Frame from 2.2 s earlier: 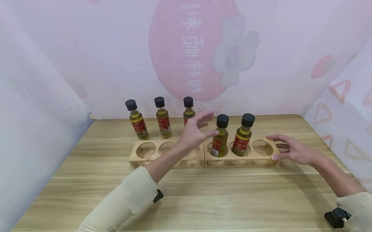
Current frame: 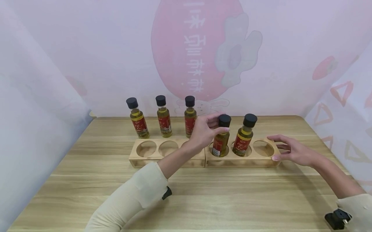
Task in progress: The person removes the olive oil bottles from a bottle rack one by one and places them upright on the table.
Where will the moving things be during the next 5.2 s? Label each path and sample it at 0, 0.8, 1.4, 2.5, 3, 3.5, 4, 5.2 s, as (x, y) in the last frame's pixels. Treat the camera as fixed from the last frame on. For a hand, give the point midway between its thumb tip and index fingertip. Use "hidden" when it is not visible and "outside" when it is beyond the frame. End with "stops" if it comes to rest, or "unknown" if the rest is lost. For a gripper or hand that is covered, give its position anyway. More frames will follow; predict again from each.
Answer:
olive oil bottle with red label and black cap: (221, 137) (221, 136) (222, 132) (223, 126) (222, 121) (220, 115) (218, 114) (219, 118)
left hand: (221, 121) (221, 121) (221, 115) (222, 105) (220, 100) (219, 96) (216, 95) (217, 101)

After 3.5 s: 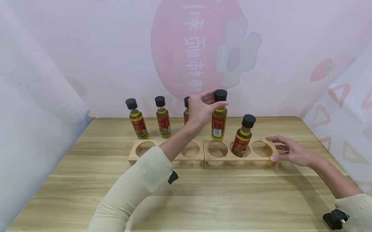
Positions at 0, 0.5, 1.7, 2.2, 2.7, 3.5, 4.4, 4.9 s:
left hand: (218, 96) (215, 96) (216, 102) (215, 102) (215, 102) (215, 102) (206, 108) (222, 120)

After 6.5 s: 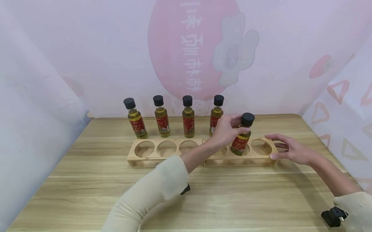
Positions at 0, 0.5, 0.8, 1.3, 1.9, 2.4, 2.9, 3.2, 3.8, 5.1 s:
olive oil bottle with red label and black cap: (242, 134) (242, 134) (243, 133) (243, 131) (244, 129) (245, 125) (245, 120) (245, 117) (244, 113) (240, 117)
left hand: (242, 123) (242, 122) (243, 120) (243, 117) (243, 113) (242, 107) (242, 103) (243, 101) (242, 98) (238, 104)

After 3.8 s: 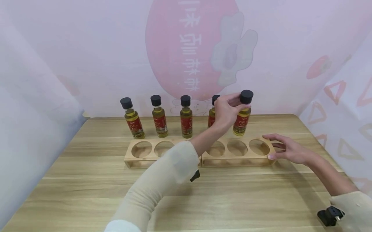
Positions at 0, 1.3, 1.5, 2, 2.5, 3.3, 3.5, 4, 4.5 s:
left hand: (241, 99) (237, 104) (236, 105) (236, 104) (238, 104) (232, 106) (227, 111) (215, 132) (189, 138)

